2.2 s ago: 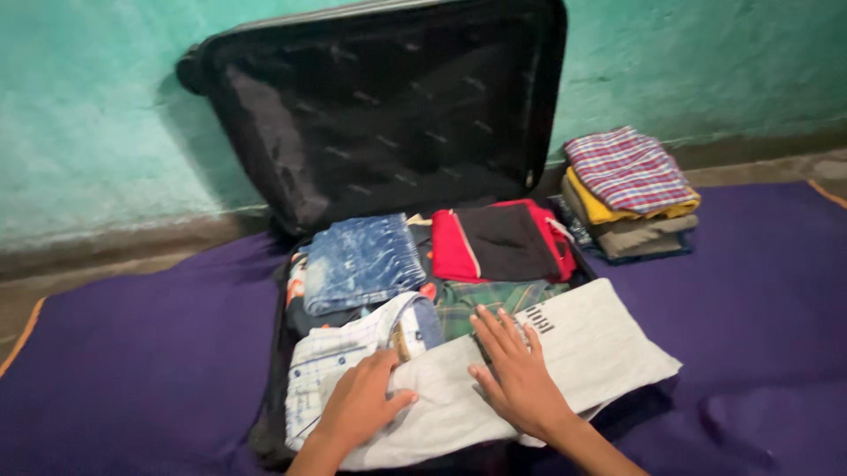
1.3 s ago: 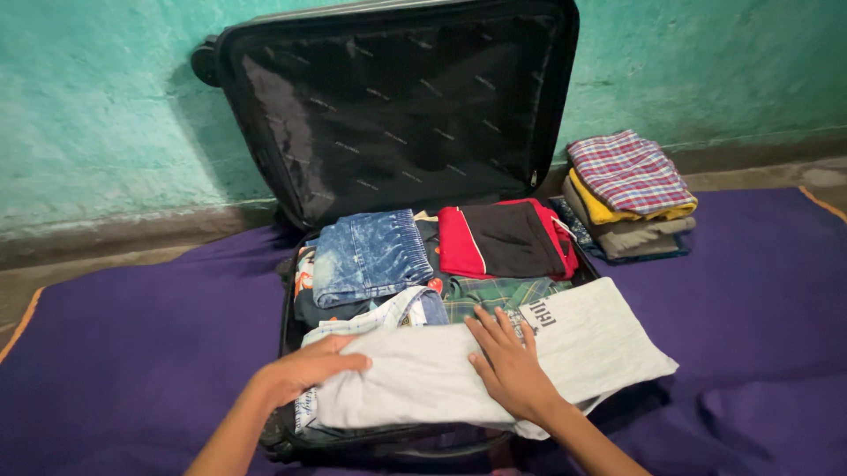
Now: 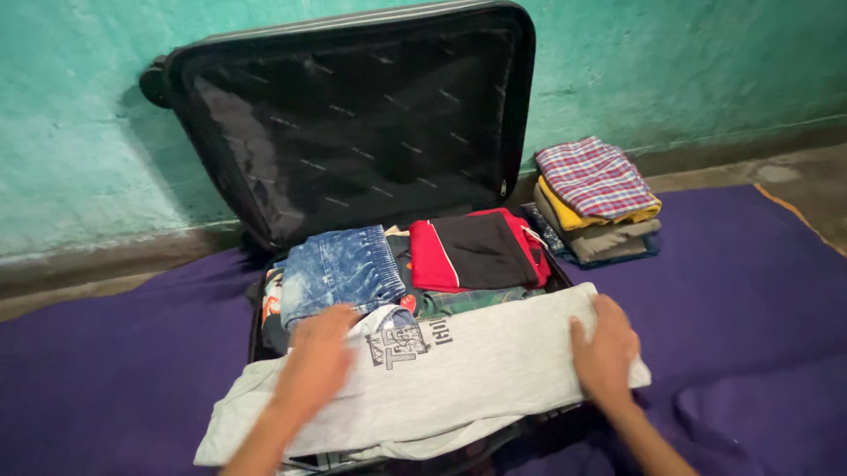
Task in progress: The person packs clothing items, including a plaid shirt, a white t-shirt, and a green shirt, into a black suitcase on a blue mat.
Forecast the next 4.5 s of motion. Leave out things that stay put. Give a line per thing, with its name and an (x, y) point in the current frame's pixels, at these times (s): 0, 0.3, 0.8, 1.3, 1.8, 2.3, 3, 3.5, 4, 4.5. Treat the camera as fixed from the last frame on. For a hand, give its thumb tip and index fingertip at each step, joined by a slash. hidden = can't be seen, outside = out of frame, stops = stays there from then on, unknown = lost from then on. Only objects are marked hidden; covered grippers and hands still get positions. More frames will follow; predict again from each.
light grey printed t-shirt: (423, 370) (411, 376) (423, 375) (389, 382) (387, 384) (375, 392) (370, 387) (447, 316) (463, 332) (525, 313)
left hand: (346, 354)/(354, 314) (489, 376)/(496, 333) (550, 379)/(542, 333) (489, 302)/(525, 310) (394, 361)/(417, 360) (295, 380)/(275, 339) (255, 391)/(268, 387) (331, 322)/(339, 309) (351, 324)/(364, 319) (444, 290)/(451, 279)
right hand: (572, 322)/(590, 293) (591, 340)/(606, 340) (611, 328)/(629, 328) (509, 336)/(514, 314) (420, 402)/(410, 377) (471, 361)/(479, 336) (481, 360)/(503, 347) (566, 277)/(584, 270) (482, 364)/(487, 324) (474, 318)/(466, 285)

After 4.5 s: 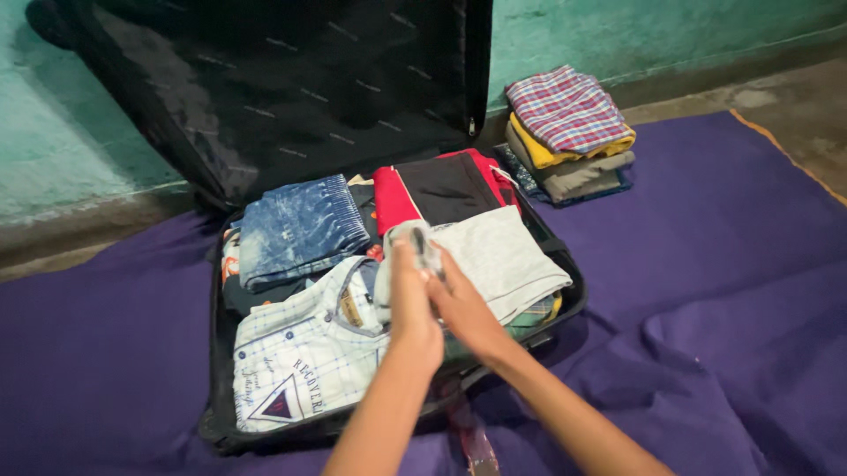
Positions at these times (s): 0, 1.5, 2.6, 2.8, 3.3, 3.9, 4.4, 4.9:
light grey printed t-shirt: (479, 264) (466, 278) (504, 272) (495, 285) (490, 270) (494, 250) (545, 247) (604, 176)
left hand: (394, 247)/(404, 236) (403, 281)/(388, 265) (416, 285)/(434, 283) (409, 282)/(408, 274) (437, 259)/(431, 255) (462, 223)/(469, 214) (480, 227)/(496, 226) (549, 168)/(558, 161)
right hand: (423, 273)/(417, 240) (541, 240)/(536, 226) (564, 246)/(524, 235) (574, 244)/(526, 248) (545, 247)/(543, 238) (468, 316)/(454, 304) (633, 242)/(585, 221) (701, 169)/(649, 147)

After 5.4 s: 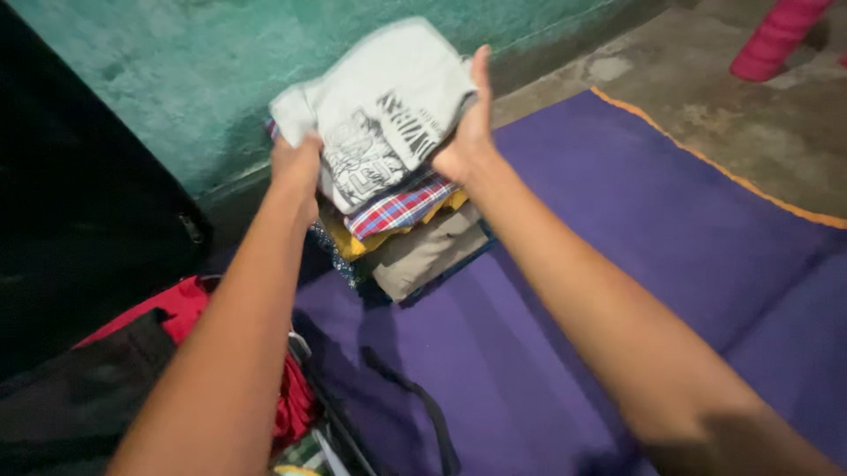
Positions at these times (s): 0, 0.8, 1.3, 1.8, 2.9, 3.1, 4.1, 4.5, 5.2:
light grey printed t-shirt: (377, 112) (382, 112) (366, 117) (139, 313) stops
left hand: (314, 131)/(313, 121) (362, 93)/(340, 61) (370, 149)/(336, 125) (308, 364)/(284, 307) outside outside outside outside unknown
right hand: (488, 52)/(410, 58) (398, 64)/(392, 50) (380, 140)/(372, 116) (364, 337)/(363, 285) outside outside outside outside outside

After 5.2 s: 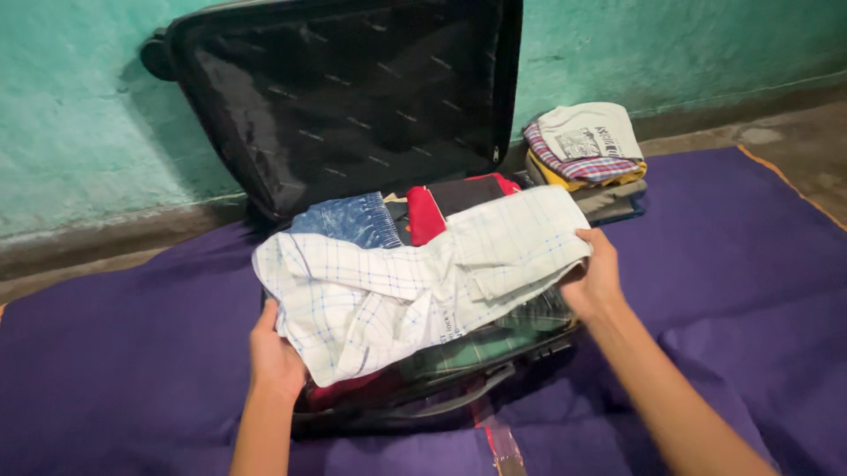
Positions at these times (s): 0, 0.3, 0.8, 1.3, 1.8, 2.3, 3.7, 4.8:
white shirt with blue checks: (423, 284) (430, 288) (442, 292) (463, 287) (453, 292) (461, 300) (462, 323) (473, 295)
left hand: (275, 303)/(298, 292) (354, 310)/(335, 282) (437, 318)/(421, 279) (432, 320)/(418, 282) (395, 329)/(397, 318) (410, 357)/(413, 335) (348, 315)/(359, 324) (411, 296)/(399, 242)
right hand: (572, 238)/(556, 238) (563, 275)/(574, 256) (508, 290)/(511, 264) (704, 238)/(734, 229) (542, 298)/(539, 277) (504, 324)/(494, 285) (611, 309)/(604, 324) (545, 277)/(548, 258)

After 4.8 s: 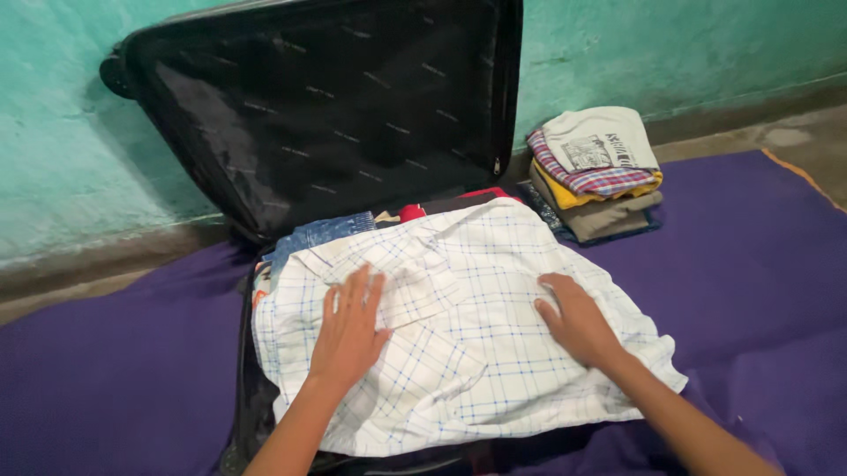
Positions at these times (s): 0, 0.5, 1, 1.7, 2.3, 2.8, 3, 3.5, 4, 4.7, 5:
white shirt with blue checks: (457, 331) (449, 325) (445, 326) (454, 323) (445, 347) (454, 340) (449, 341) (451, 342) (448, 343) (445, 337) (447, 319)
left hand: (388, 331)/(372, 272) (366, 271)/(362, 269) (361, 370)/(366, 351) (367, 472)/(352, 450) outside outside outside outside (380, 443)/(382, 425) (407, 324)/(391, 287) (429, 345)/(413, 306)
right hand: (538, 306)/(540, 284) (437, 374)/(453, 352) (391, 468)/(395, 460) outside/(352, 433) outside/(327, 462) (409, 463)/outside outside outside outside/(466, 462) (449, 345)/(456, 316) (431, 356)/(435, 313)

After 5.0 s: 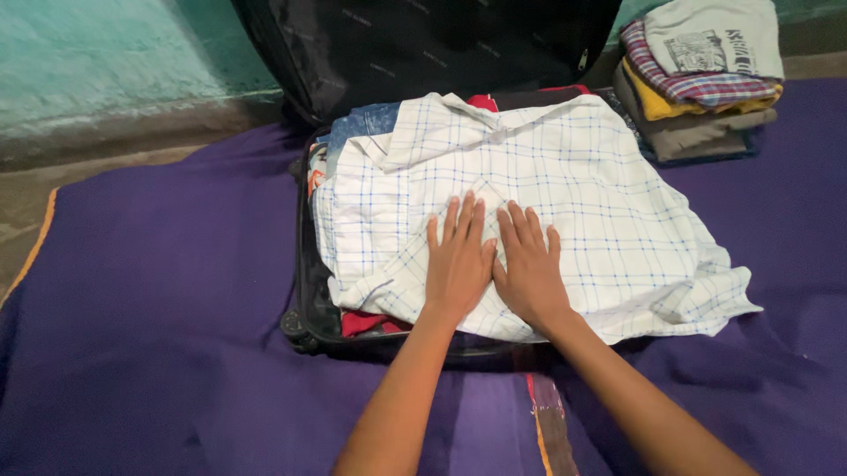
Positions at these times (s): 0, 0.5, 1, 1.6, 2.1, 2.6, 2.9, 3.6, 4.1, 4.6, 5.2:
white shirt with blue checks: (516, 218) (508, 224) (512, 212) (514, 215) (506, 213) (503, 206) (502, 212) (506, 219) (515, 222) (514, 215) (509, 217)
left hand: (493, 241)/(483, 200) (468, 214)/(454, 174) (427, 164)/(404, 132) (402, 155)/(390, 129) (425, 94)/(418, 99) (429, 99)/(433, 97) (433, 126)/(446, 115) (406, 208)/(419, 199) (483, 185)/(478, 148) (465, 179)/(458, 141) (457, 146)/(450, 130)
right hand: (493, 253)/(503, 211) (483, 226)/(496, 190) (438, 160)/(446, 126) (441, 146)/(452, 122) (462, 122)/(460, 100) (440, 107)/(446, 98) (473, 151)/(474, 124) (575, 224)/(562, 204) (487, 211)/(490, 177) (510, 189)/(523, 154) (481, 157)/(485, 127)

